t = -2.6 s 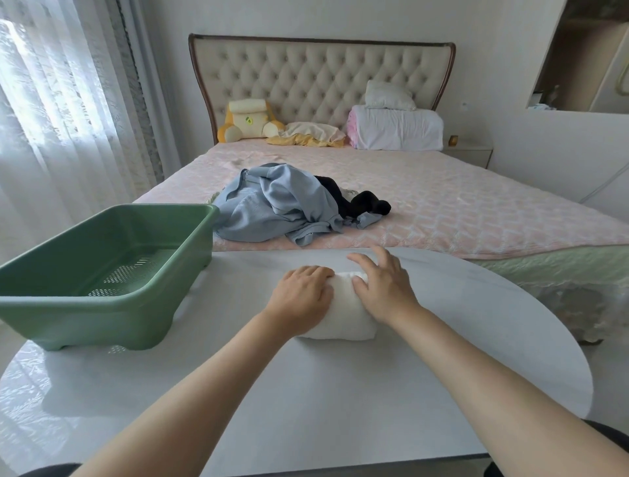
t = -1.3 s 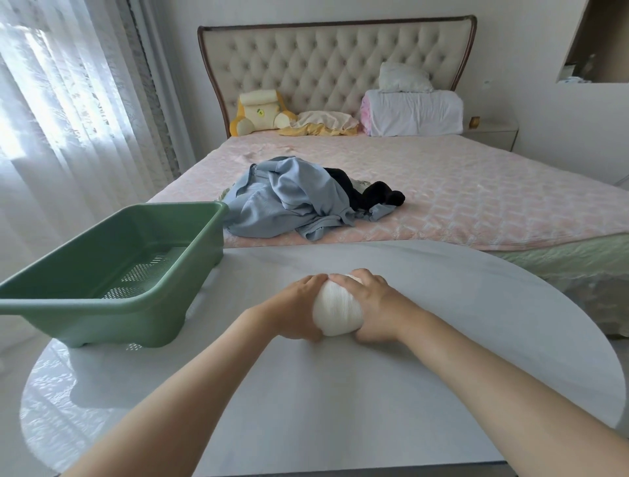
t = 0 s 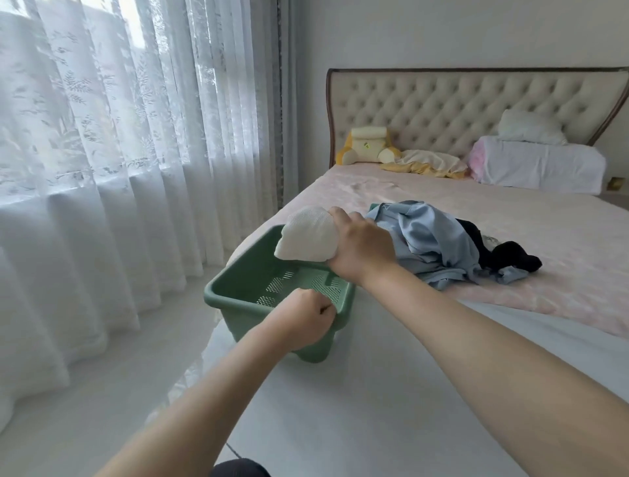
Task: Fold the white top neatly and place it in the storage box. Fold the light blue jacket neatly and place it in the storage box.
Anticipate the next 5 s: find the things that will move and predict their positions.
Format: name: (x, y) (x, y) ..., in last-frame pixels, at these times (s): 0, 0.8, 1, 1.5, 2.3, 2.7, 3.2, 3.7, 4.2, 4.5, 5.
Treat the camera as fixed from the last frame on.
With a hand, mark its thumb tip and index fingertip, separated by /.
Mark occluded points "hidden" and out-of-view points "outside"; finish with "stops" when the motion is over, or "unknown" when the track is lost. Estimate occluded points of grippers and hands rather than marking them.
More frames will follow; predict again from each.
folded white top: (309, 236) (289, 299) (302, 305) (288, 307) (265, 293) (261, 293) (272, 295) stops
light blue jacket: (425, 241) (425, 241) (425, 241) (425, 241) (425, 241) (425, 241) (425, 241) (425, 241) (406, 234) (418, 250) (437, 310)
left hand: (325, 308)/(309, 318) (273, 298)/(284, 290) (259, 273)/(270, 277) (234, 274)/(244, 253) (238, 272)/(247, 256) (241, 272)/(248, 254) (274, 256)/(273, 240) (407, 233)/(409, 219) (416, 241)/(422, 214) (416, 240)/(425, 220) (432, 289)/(445, 298)
right hand: (330, 253)/(331, 214) (299, 310)/(300, 287) (312, 285)/(310, 280) (276, 312)/(293, 311) (270, 312)/(258, 275) (263, 307)/(251, 279) (290, 254)/(288, 251) (439, 245)/(431, 238) (443, 232)/(438, 231) (464, 240)/(459, 243) (503, 306)/(494, 308)

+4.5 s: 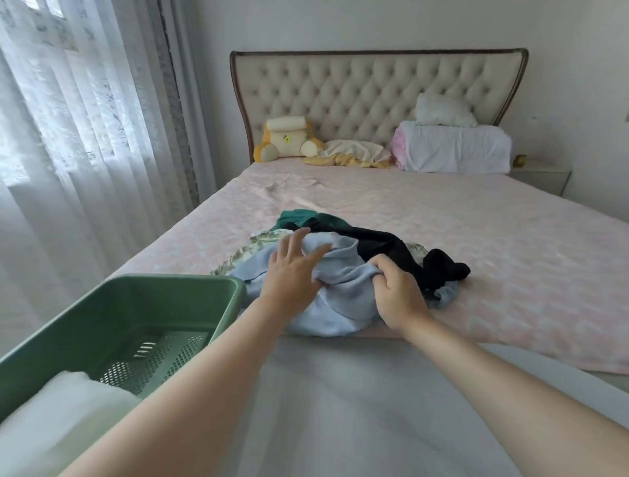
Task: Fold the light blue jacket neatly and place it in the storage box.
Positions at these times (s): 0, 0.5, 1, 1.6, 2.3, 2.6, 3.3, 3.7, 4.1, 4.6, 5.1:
light blue jacket: (324, 285) (353, 378) (373, 451) outside (391, 448) (391, 448) (391, 448) (388, 439) (400, 440) (389, 458) outside
green leaf-print garment: (248, 251) (248, 251) (248, 251) (248, 251) (248, 251) (314, 287) (320, 284) (323, 282) (337, 289) stops
left hand: (317, 274)/(326, 244) (330, 374)/(352, 381) outside outside (354, 352)/(377, 317) (358, 315)/(367, 289) (376, 338)/(381, 335) (359, 398)/(342, 398) (377, 367)/(398, 374) (368, 374)/(373, 368) outside/(417, 465)
right hand: (377, 272)/(370, 278) (434, 377)/(422, 386) outside outside (418, 371)/(420, 301) (422, 299)/(424, 308) (412, 320)/(413, 327) (407, 307)/(426, 259) (418, 320)/(409, 312) (426, 347)/(408, 340) outside/(421, 456)

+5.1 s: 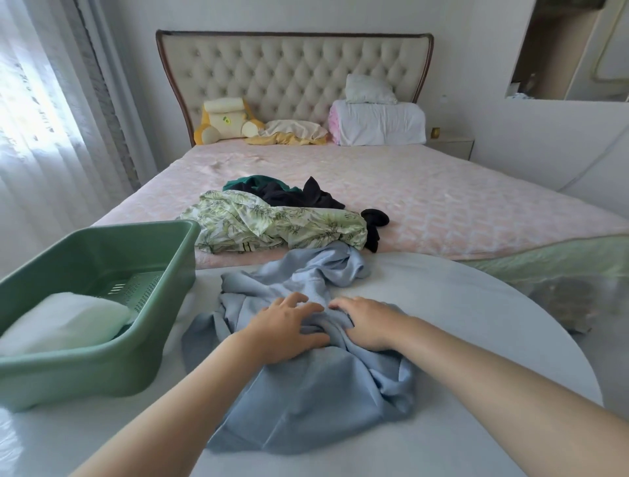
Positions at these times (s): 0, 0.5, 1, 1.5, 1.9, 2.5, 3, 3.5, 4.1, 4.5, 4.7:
light blue jacket: (310, 354) (309, 374) (303, 360) (302, 350) (308, 342) (326, 354) (306, 346) (295, 336) (272, 326) (266, 320) (281, 329)
left hand: (327, 335)/(324, 305) (304, 344)/(277, 339) (280, 374)/(301, 326) (316, 413)/(317, 348) (277, 363)/(317, 352) (311, 415)/(330, 375) (258, 322)/(290, 296) (268, 284)/(273, 287) (260, 275)/(250, 246) (259, 332)/(282, 303) (263, 327)/(300, 312)
right hand: (335, 325)/(330, 307) (349, 330)/(333, 334) (348, 327)/(335, 327) (323, 336)/(346, 350) (342, 337)/(331, 315) (377, 348)/(354, 352) (362, 371)/(373, 329) (359, 292)/(364, 311) (339, 262)/(333, 237) (330, 319)/(306, 297) (354, 305)/(340, 306)

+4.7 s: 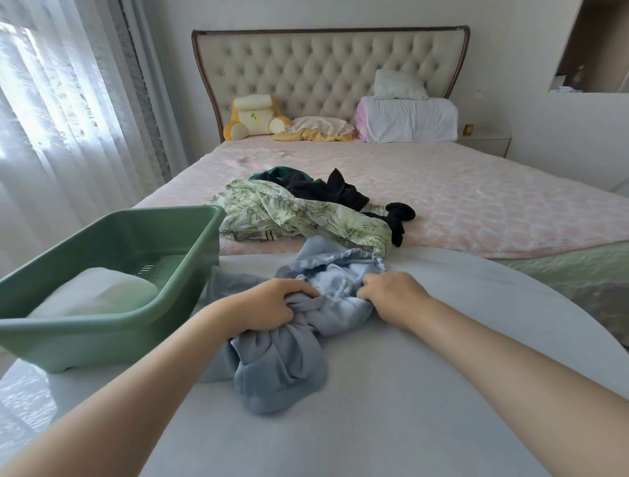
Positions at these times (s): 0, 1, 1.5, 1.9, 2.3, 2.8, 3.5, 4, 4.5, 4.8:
light blue jacket: (300, 317) (337, 302) (331, 299) (326, 297) (328, 287) (333, 307) (357, 338) (367, 346) (344, 347) (339, 343)
left hand: (282, 309)/(320, 298) (287, 296)/(302, 284) (259, 283)/(264, 269) (297, 368)/(305, 312) (293, 272)/(288, 277) (304, 297)/(288, 309) (294, 324)/(315, 320) (280, 316)/(296, 311) (316, 336)/(309, 320) (288, 348)/(273, 307)
right hand: (376, 295)/(362, 296) (366, 319)/(354, 306) (371, 260)/(370, 250) (356, 304)/(335, 282) (334, 322)/(336, 273) (377, 281)/(356, 287) (403, 343)/(401, 350) (341, 345)/(327, 308) (319, 346)/(324, 313) (344, 346)/(336, 314)

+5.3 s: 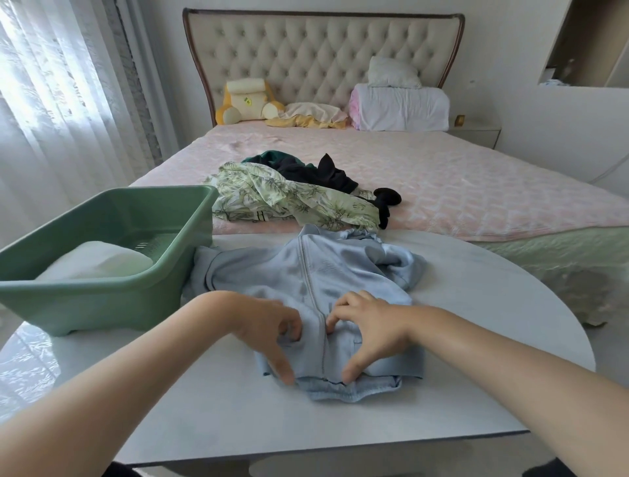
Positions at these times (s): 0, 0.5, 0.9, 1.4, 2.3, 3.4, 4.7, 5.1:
light blue jacket: (316, 307) (318, 288) (309, 294) (306, 311) (310, 295) (326, 331) (325, 321) (321, 304)
left hand: (291, 383)/(293, 342) (289, 308)/(288, 310) (260, 288)/(269, 288) (340, 395)/(341, 338) (301, 305)/(317, 305) (340, 359)/(354, 356) (304, 246)/(307, 233) (285, 206)/(289, 210)
right hand: (343, 380)/(327, 333) (352, 313)/(339, 290) (359, 293)/(361, 296) (378, 294)/(362, 309) (349, 292)/(344, 293) (377, 304)/(379, 334) (371, 246)/(370, 231) (366, 237)/(367, 241)

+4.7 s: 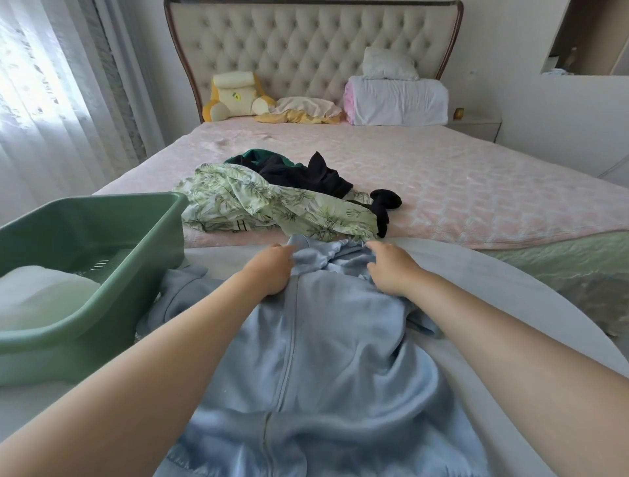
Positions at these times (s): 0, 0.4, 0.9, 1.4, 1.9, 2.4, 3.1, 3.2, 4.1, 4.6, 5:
light blue jacket: (314, 354) (310, 334) (311, 328) (320, 333) (324, 338) (328, 328) (331, 338) (330, 337) (329, 362) (329, 362) (328, 355)
left hand: (290, 263)/(293, 246) (266, 215)/(271, 220) (287, 239)/(294, 208) (350, 291)/(343, 279) (387, 264)/(401, 243) (353, 227)/(360, 224) (366, 281)/(372, 268) (359, 290)/(343, 268) (269, 326)/(253, 292) (227, 438)/(201, 407) (145, 462)/(180, 445)
right hand: (369, 262)/(367, 242) (363, 251)/(363, 256) (358, 251)/(351, 231) (388, 270)/(396, 269) (396, 239)/(399, 249) (402, 242)/(395, 244) (390, 281)/(375, 259) (366, 294)/(363, 272) (273, 345)/(275, 302) (249, 463)/(286, 439) outside

